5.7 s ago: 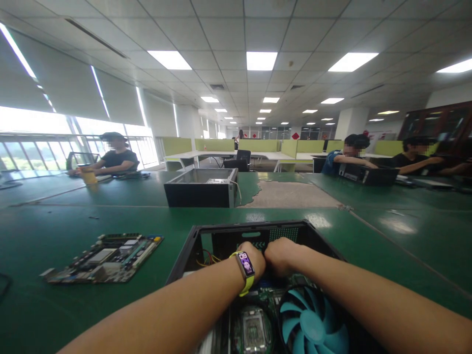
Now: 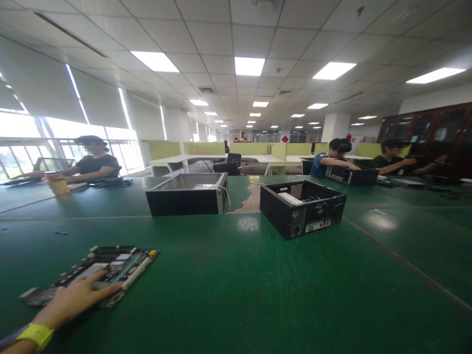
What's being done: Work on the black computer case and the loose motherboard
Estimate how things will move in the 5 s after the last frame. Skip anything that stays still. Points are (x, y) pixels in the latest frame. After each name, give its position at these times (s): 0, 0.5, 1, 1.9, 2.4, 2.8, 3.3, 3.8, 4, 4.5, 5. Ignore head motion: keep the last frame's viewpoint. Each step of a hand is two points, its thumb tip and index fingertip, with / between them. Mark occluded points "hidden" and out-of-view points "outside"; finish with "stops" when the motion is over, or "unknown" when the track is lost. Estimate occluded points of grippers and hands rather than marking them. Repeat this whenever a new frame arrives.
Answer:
loose motherboard: hidden (217, 312) outside stops

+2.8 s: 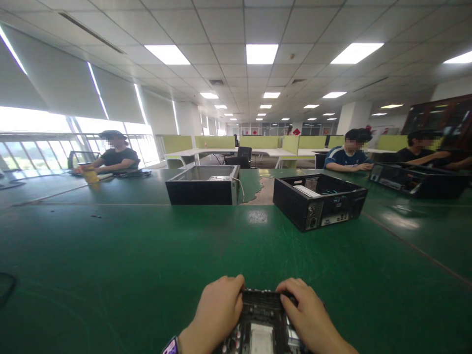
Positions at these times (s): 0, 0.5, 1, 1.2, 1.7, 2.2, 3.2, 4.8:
loose motherboard: (265, 334) (266, 333) (266, 334) (266, 334) (266, 334) (267, 334) (266, 333) (254, 311)
left hand: (237, 295)/(241, 296) (238, 294)/(242, 296) (238, 295)/(242, 299) (238, 296)/(242, 299) (238, 295)/(241, 297) (239, 295)/(242, 296) (238, 295)/(242, 299) (271, 352)/(279, 338)
right hand: (284, 297)/(277, 298) (283, 293)/(277, 295) (285, 295)/(278, 297) (285, 296)/(278, 297) (285, 299)/(278, 300) (284, 298)/(278, 300) (285, 299)/(278, 301) (295, 272)/(292, 267)

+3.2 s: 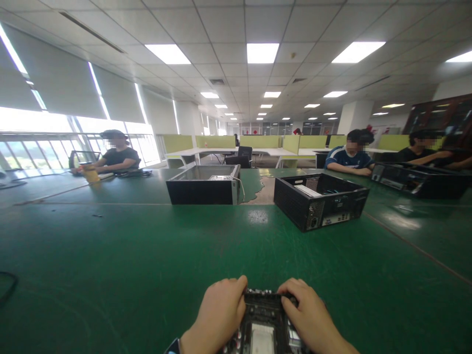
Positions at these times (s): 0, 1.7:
loose motherboard: (267, 333) (255, 311)
left hand: (238, 296)/(242, 299) (272, 353)/(280, 338)
right hand: (286, 299)/(279, 301) (296, 272)/(293, 267)

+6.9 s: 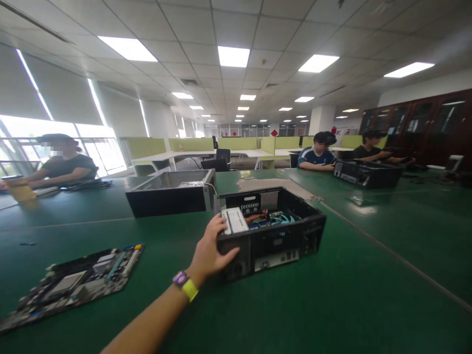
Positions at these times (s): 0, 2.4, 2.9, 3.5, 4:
black computer case with blue fan: (269, 231) (275, 201) stops
loose motherboard: (83, 282) outside outside stops

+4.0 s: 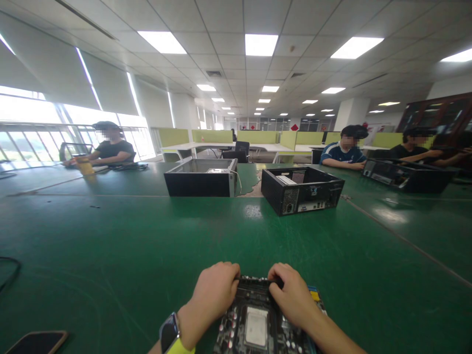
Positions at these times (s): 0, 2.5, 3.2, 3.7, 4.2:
loose motherboard: (267, 320) (251, 292) (173, 242) (150, 240) hidden
left hand: (235, 281)/(237, 284) (272, 328)/(277, 312) (180, 258)/(189, 252) (153, 259)/(164, 250) unknown
right hand: (277, 286)/(274, 287) (289, 250)/(291, 261) (285, 256)/(288, 267) (286, 256)/(288, 265) (288, 239)/(288, 237)

